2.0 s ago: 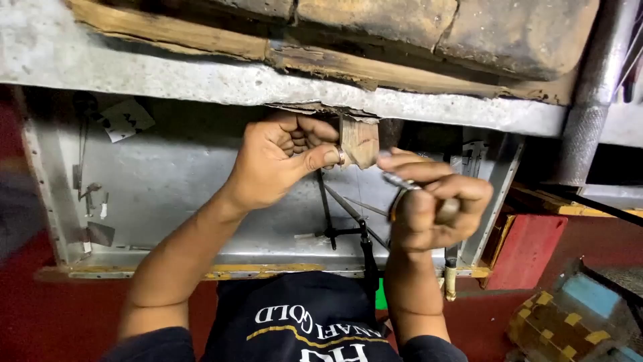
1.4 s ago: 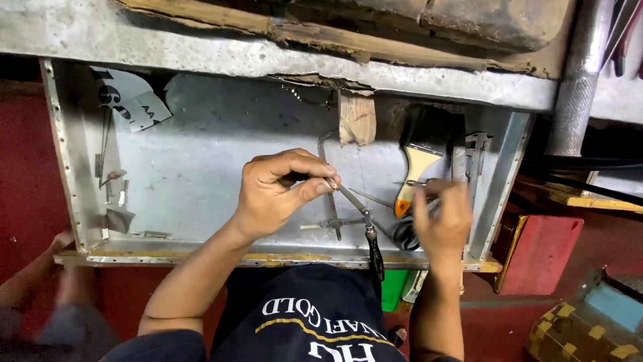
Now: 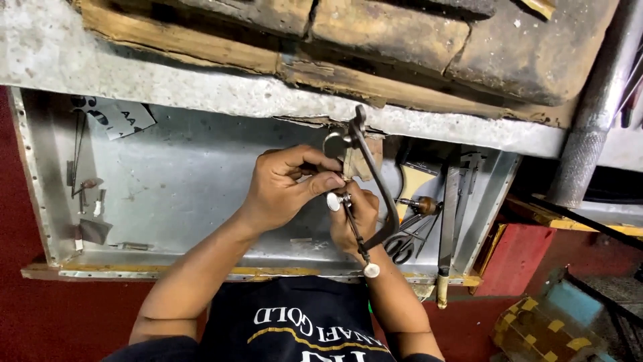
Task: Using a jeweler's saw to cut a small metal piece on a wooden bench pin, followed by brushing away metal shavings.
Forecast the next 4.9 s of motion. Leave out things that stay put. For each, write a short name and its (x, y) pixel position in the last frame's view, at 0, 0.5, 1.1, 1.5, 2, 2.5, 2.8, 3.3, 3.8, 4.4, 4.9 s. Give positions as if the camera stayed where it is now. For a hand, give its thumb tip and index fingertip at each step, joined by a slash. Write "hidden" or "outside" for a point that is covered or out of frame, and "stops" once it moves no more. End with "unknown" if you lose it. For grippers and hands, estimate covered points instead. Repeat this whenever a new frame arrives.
jeweler's saw with black handle: (370, 193) (378, 195) (382, 193) (382, 193) (382, 192) (384, 197) (383, 196) (367, 190) (367, 198) (379, 201) (385, 203)
right hand: (338, 196)/(332, 202) (342, 200)/(331, 195) (339, 195)/(331, 196) (341, 195)/(332, 190) (341, 196)/(331, 199) (337, 194)/(331, 200) (339, 194)/(334, 202) (330, 182)/(323, 190) (333, 190)/(326, 186) (336, 194)/(329, 193) (338, 197)/(333, 201)

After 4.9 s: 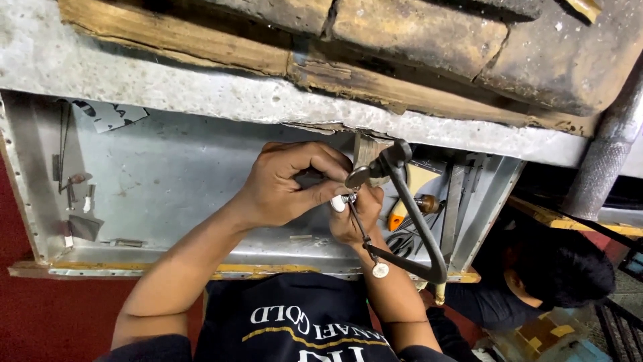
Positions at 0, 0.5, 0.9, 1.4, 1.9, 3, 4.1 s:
jeweler's saw with black handle: (399, 214) (392, 213) (378, 210) (368, 212) (368, 214) (366, 210) (359, 210)
right hand: (343, 198)/(336, 201) (339, 192)/(333, 195) (342, 192)/(332, 188) (342, 207)/(332, 194) (345, 190)/(332, 191) (344, 195)/(335, 190) (341, 193)/(335, 200)

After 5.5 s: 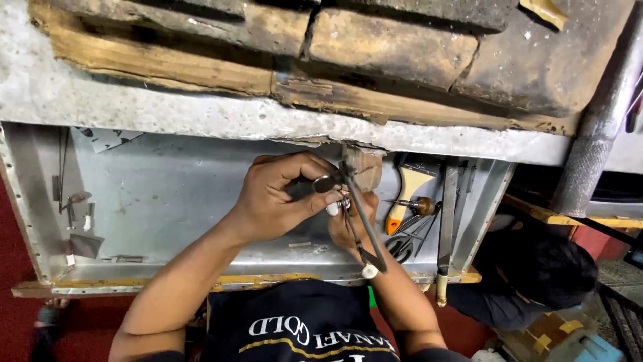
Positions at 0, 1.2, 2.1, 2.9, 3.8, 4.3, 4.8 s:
jeweler's saw with black handle: (360, 218) (362, 220) (356, 224) (383, 204) (367, 221) (372, 219) (374, 210)
right hand: (332, 196)/(327, 200) (338, 206)/(336, 214) (339, 207)/(335, 219) (335, 191)/(337, 201) (334, 200)/(336, 213) (334, 203)/(329, 201) (336, 203)/(329, 203)

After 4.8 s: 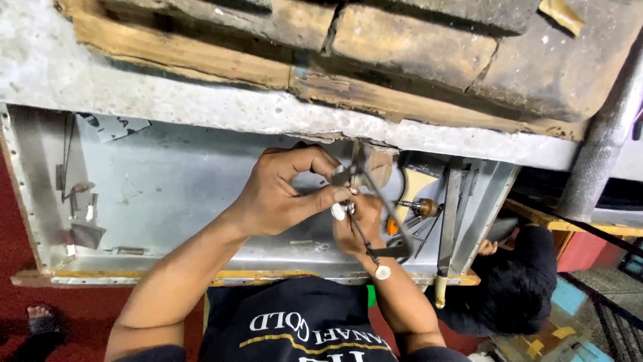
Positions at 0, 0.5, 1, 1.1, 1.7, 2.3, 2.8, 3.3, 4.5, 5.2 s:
jeweler's saw with black handle: (379, 209) (383, 210) (386, 204) (384, 208) (369, 217) (390, 221) (376, 211) (368, 215) (387, 199) (369, 219)
right hand: (341, 200)/(334, 200) (338, 192)/(333, 200) (335, 192)/(335, 201) (333, 178)/(330, 189) (341, 202)/(335, 212) (339, 187)/(340, 204) (334, 189)/(330, 198) (338, 198)/(335, 204) (341, 193)/(335, 201) (339, 203)/(335, 213)

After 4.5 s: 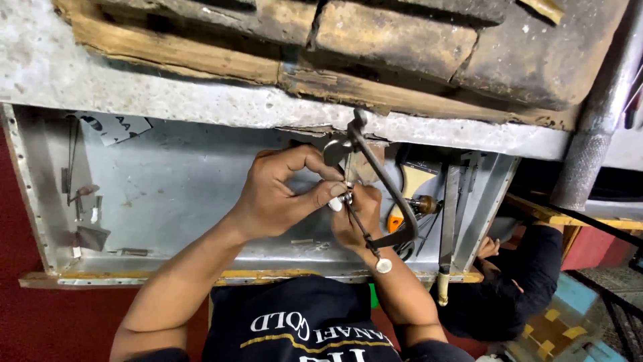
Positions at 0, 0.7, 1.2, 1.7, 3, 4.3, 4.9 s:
jeweler's saw with black handle: (380, 193) (364, 215) (363, 213) (371, 196) (354, 201) (368, 250) (368, 250)
small gold ring: (348, 184) (347, 185) (345, 185) (347, 185) (346, 187) (329, 259) (322, 230)
flat brush with cream, orange-tipped handle: (416, 177) (416, 177) (416, 177) (416, 177) (416, 177) (416, 182) (411, 198)
left hand: (340, 187)/(333, 184) (339, 188)/(333, 186) (339, 187)/(334, 187) (341, 187)/(335, 181) (340, 186)/(336, 184) (338, 273)/(319, 257) (329, 239)/(320, 236)
right hand: (339, 192)/(334, 200) (338, 202)/(334, 212) (339, 199)/(333, 209) (336, 188)/(333, 200) (341, 204)/(344, 215) (396, 223)/(413, 223) (432, 238)/(427, 221)

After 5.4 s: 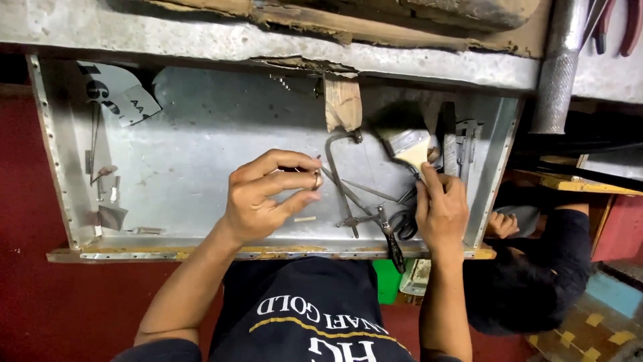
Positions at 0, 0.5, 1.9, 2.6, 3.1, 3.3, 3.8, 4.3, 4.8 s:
jeweler's saw with black handle: (360, 199) (368, 191) (402, 223) (353, 153) (350, 151) (352, 159) (344, 143) (368, 178) (354, 157)
small gold ring: (316, 180) (318, 148) (318, 147) (330, 139) stops
left hand: (320, 193)/(320, 182) (320, 158)/(318, 150) (322, 155)/(320, 145) (331, 145)/(327, 137) stops
right hand: (422, 183)/(425, 166) (379, 222)/(387, 201) (372, 216)/(360, 201) (335, 164)/(331, 175) (331, 168)/(326, 174) (333, 174)/(325, 170) (323, 165)/(316, 160) (344, 181)/(335, 178) (331, 165)/(326, 162)

